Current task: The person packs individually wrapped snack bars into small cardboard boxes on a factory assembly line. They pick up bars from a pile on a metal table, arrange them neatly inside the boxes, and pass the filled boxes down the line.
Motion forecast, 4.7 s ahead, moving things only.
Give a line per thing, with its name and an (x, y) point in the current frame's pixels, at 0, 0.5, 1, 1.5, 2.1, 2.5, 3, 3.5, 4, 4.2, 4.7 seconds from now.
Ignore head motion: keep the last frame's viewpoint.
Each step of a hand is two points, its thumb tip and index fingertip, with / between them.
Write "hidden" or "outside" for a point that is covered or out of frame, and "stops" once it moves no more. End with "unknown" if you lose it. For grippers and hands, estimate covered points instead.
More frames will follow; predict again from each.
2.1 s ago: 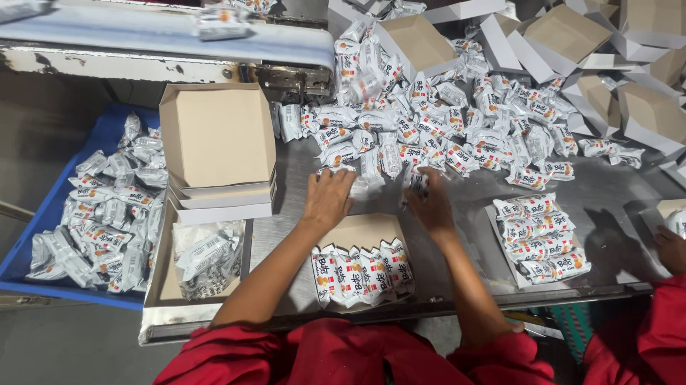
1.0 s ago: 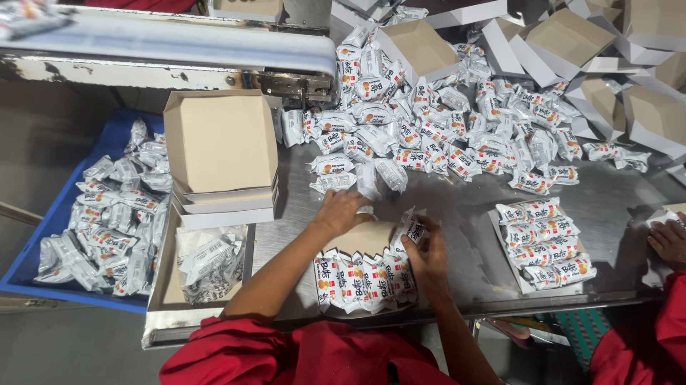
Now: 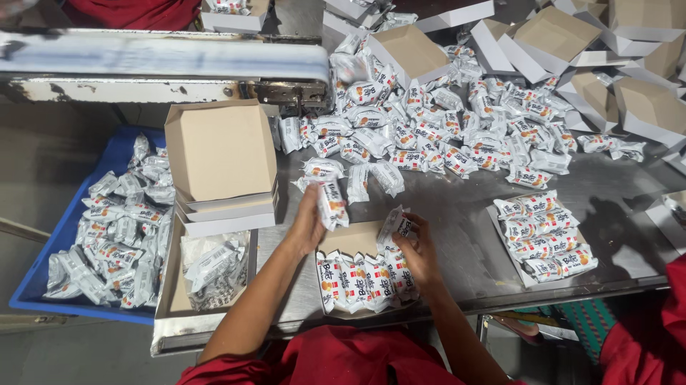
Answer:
white wrapped snack bar: (397, 229) (358, 234) (351, 243) (342, 242) (337, 246) stops
white wrapped snack bar: (331, 203) (332, 236) (333, 246) hidden hidden hidden hidden hidden hidden hidden hidden
white wrapped snack bar: (358, 183) (358, 183) (358, 183) (358, 183) (353, 179) (356, 229) (351, 231) (348, 232) (357, 241) stops
white wrapped snack bar: (388, 178) (388, 178) (388, 178) (388, 178) (388, 178) (388, 178) (388, 178) (388, 178) (388, 178) (388, 185) (380, 231)
left hand: (316, 187)/(332, 185) (336, 240)/(325, 217) (339, 250)/(330, 232) (332, 246)/(327, 238) (323, 249)/(334, 226) (359, 260)/(334, 228) (354, 263)/(331, 232) (354, 263)/(333, 229) (357, 264)/(336, 227) (367, 259)/(348, 222) (371, 260)/(357, 226)
right hand: (395, 237)/(407, 215) (351, 245)/(366, 220) (346, 257)/(357, 232) (339, 260)/(352, 224) (343, 206)/(349, 188) (377, 221)/(382, 216) (371, 233)/(369, 219) (349, 236)/(353, 224) (375, 204)/(377, 195) (391, 195)/(401, 175) (383, 224)/(387, 211)

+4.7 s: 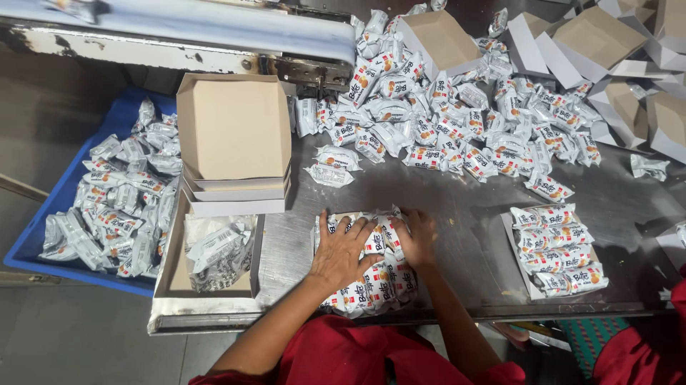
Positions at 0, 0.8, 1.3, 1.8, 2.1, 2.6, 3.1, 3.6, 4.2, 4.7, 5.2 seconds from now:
open cardboard box: (364, 263) (364, 263) (361, 264) (394, 261) (400, 258) (473, 262) outside outside outside hidden hidden
open cardboard box: (235, 128) (235, 128) (235, 128) (235, 128) (235, 128) (235, 128) (235, 128) (235, 128) (218, 122) (336, 205) (358, 267)
white wrapped snack bar: (351, 240) (351, 240) (351, 240) (372, 238) (381, 234) (439, 232) hidden hidden hidden hidden hidden
white wrapped snack bar: hidden hidden (323, 238) (343, 233) (349, 229) (412, 218) hidden hidden hidden hidden hidden
white wrapped snack bar: (374, 237) (374, 237) (374, 237) (394, 237) (403, 235) (462, 245) hidden hidden hidden hidden hidden
white wrapped snack bar: (397, 230) (389, 231) (389, 235) (402, 240) (408, 236) (472, 255) hidden hidden hidden hidden hidden
white wrapped snack bar: (337, 158) (337, 158) (337, 158) (337, 158) (337, 158) (337, 158) (337, 158) (337, 158) (337, 158) (366, 175) (389, 188)
left hand: (381, 258)/(372, 221) (378, 262)/(371, 224) (335, 246)/(309, 222) (337, 243)/(326, 221) (335, 243)/(330, 219) (370, 232)/(369, 205) (346, 237)/(349, 225) (315, 216)/(302, 199) (271, 144)/(264, 148) (318, 269)/(314, 271) (354, 316)/(337, 313)
right hand: (396, 222)/(402, 209) (383, 231)/(388, 207) (402, 238)/(404, 226) (428, 246)/(426, 237) (419, 258)/(423, 237) (493, 260)/(493, 256) outside/(660, 257) (644, 273)/(664, 276) (435, 204)/(444, 191) (330, 176)/(340, 146) (392, 194)/(397, 172)

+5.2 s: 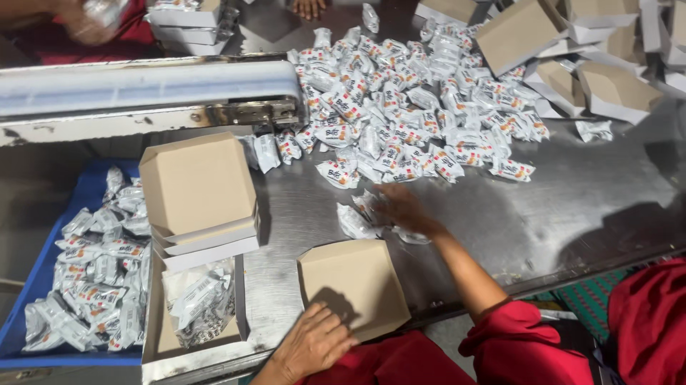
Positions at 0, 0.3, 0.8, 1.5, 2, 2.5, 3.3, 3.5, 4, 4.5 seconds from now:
white wrapped snack bar: (355, 222) (355, 222) (355, 222) (363, 231) (342, 291) (329, 297) (319, 299) (311, 295) hidden hidden
white wrapped snack bar: (372, 207) (382, 212) (381, 211) (381, 219) (380, 278) (355, 299) (352, 306) (345, 300) hidden hidden
white wrapped snack bar: (411, 234) (440, 252) (440, 252) (440, 252) (440, 252) (440, 252) (422, 262) (398, 271) (351, 303) (353, 301)
white wrapped snack bar: (401, 174) (422, 194) (126, 217) hidden hidden hidden hidden hidden hidden hidden
white wrapped snack bar: (338, 173) (338, 173) (338, 173) (338, 173) (338, 173) (338, 173) (338, 173) (338, 173) (338, 173) (341, 205)
left hand: (355, 340)/(338, 339) (362, 311)/(354, 296) (131, 239)/(158, 227) (339, 257)/(341, 246) (354, 296)/(332, 262) (352, 312)/(346, 274) (361, 329)/(343, 285) (355, 324)/(333, 284) (363, 328)/(345, 278) (364, 325)/(348, 283)
right hand: (375, 212)/(377, 191) (413, 213)/(420, 190) (367, 218)/(372, 195) (367, 245)/(372, 221) (385, 275)/(382, 255) (361, 294)/(364, 281) (439, 249)/(422, 243) (411, 264)/(408, 250) (365, 307)/(365, 287) (379, 217)/(367, 199)

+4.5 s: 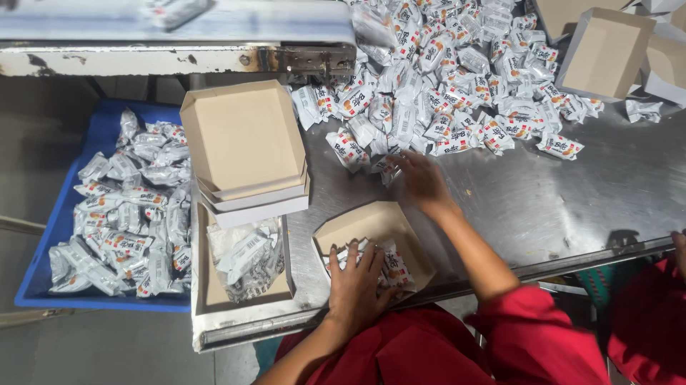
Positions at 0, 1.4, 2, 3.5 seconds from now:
open cardboard box: (374, 255) (364, 262) (372, 243) (384, 234)
white wrapped snack bar: (394, 267) (412, 259) stops
white wrapped snack bar: (390, 167) (444, 254) stops
white wrapped snack bar: (307, 107) (307, 107) (315, 120) (388, 177)
white wrapped snack bar: (327, 102) (327, 102) (340, 109) (428, 187)
left hand: (395, 289)/(378, 247) (370, 264)/(355, 235) (349, 247)/(346, 233) (375, 193)/(366, 171)
right hand: (407, 180)/(395, 161) (317, 143)/(310, 125) (312, 133)/(304, 113) (426, 192)/(428, 167)

